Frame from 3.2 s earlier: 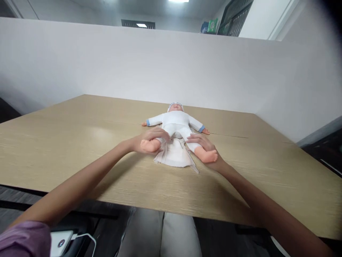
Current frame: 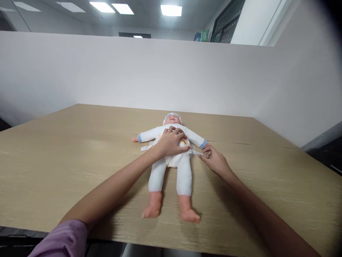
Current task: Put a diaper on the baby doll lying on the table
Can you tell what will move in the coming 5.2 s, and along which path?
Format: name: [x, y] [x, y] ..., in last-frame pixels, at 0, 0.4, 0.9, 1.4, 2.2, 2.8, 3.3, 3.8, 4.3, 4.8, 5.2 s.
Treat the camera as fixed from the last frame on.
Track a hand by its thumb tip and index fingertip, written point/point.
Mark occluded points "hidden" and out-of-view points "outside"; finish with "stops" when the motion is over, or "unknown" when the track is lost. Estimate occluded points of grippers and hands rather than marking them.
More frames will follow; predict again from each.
left hand: [190, 148]/[187, 140] [191, 150]/[187, 140] [188, 152]/[184, 139] [173, 139]/[174, 130] [146, 140]/[144, 146] [162, 136]/[159, 142] [155, 132]/[150, 141] [150, 133]/[146, 143] [158, 132]/[153, 142] [161, 131]/[158, 141] [165, 137]/[158, 137]
right hand: [198, 154]/[203, 154] [197, 153]/[202, 157] [180, 137]/[184, 142] [184, 152]/[179, 139] [158, 144]/[165, 142] [156, 142]/[165, 143] [156, 141]/[164, 142] [156, 146]/[158, 150] [156, 144]/[167, 141] [163, 137]/[169, 142] [168, 137]/[171, 135]

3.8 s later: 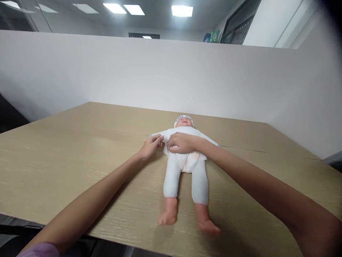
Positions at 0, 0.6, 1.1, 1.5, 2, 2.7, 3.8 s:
left hand: [165, 135]/[160, 145] [175, 136]/[168, 145] [178, 134]/[173, 145] [181, 141]/[174, 140] [183, 173]/[178, 171] [183, 168]/[180, 168] [183, 168]/[178, 164]
right hand: [170, 149]/[172, 153] [171, 147]/[182, 145] [178, 141]/[184, 146] [184, 140]/[187, 139] [194, 174]/[194, 173] [189, 179]/[188, 172] [191, 172]/[190, 171]

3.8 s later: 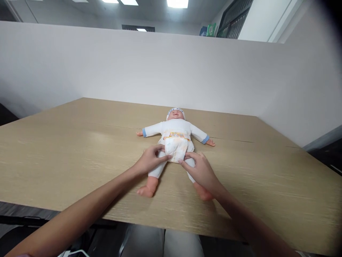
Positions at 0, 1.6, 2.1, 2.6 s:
baby doll in white outfit: [176, 136] [176, 137] outside outside
white diaper with orange print: [176, 148] outside stops
left hand: [173, 156]/[170, 153] [161, 132]/[156, 130] outside outside
right hand: [180, 160]/[181, 159] [192, 134]/[193, 132] [235, 243]/[218, 214] outside

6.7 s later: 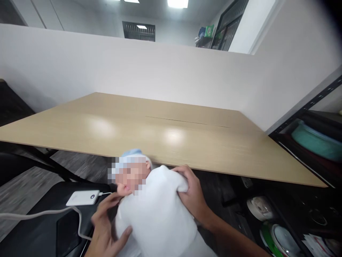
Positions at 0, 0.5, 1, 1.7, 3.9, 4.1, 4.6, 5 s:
baby doll in white outfit: [163, 232] [178, 180] [177, 170] [173, 128] [174, 119] stops
white diaper with orange print: hidden hidden hidden hidden [180, 196] [184, 206] [174, 186] [172, 185]
left hand: [129, 219]/[122, 199] [155, 161]/[152, 148] [152, 153]/[151, 146] [159, 124]/[154, 121] [186, 192]/[184, 188] [186, 214]/[182, 193] [171, 187]/[173, 182] [171, 188]/[172, 185]
right hand: [179, 186]/[172, 173] [199, 157]/[198, 152] [202, 160]/[204, 158] [191, 129]/[193, 129] [187, 189]/[183, 188] [195, 210]/[194, 195] [179, 193]/[181, 186] [173, 174]/[175, 159]

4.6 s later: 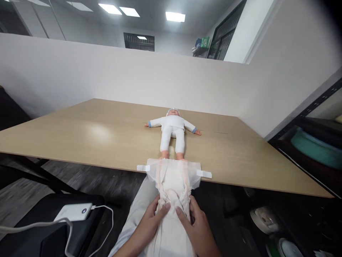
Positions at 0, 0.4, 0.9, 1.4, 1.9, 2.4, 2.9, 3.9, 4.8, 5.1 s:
baby doll in white outfit: [173, 127] [173, 127] [173, 127] [173, 127] [172, 119] [172, 116] [170, 116] [171, 125] stops
white diaper with orange print: [173, 200] [171, 199] [168, 179] [167, 180] [171, 176] [169, 162] [169, 147] [170, 145] [170, 145] [172, 136]
left hand: [170, 202]/[172, 195] [170, 203]/[170, 199] [152, 156]/[155, 151] [169, 153]/[182, 152] [180, 133]/[188, 128] [181, 119]/[185, 111] [181, 120]/[185, 112] [152, 151]/[161, 144] [161, 151]/[162, 145] [166, 130]/[165, 132]
right hand: [178, 209]/[181, 200] [171, 187]/[173, 169] [165, 179]/[163, 163] [166, 179]/[163, 164] [168, 171]/[164, 157] [165, 142]/[165, 136] [168, 129]/[168, 128] [190, 148]/[181, 149] [179, 152]/[176, 147] [181, 134]/[180, 135]

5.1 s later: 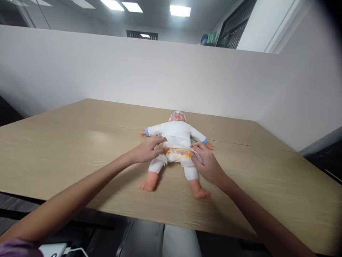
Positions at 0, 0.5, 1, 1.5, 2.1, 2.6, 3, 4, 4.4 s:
white diaper with orange print: [177, 156] [178, 141] [177, 146] [177, 151] [177, 152] [176, 152] [176, 147] [175, 151] [175, 151]
right hand: [192, 153]/[189, 155] [189, 130]/[186, 134] unknown

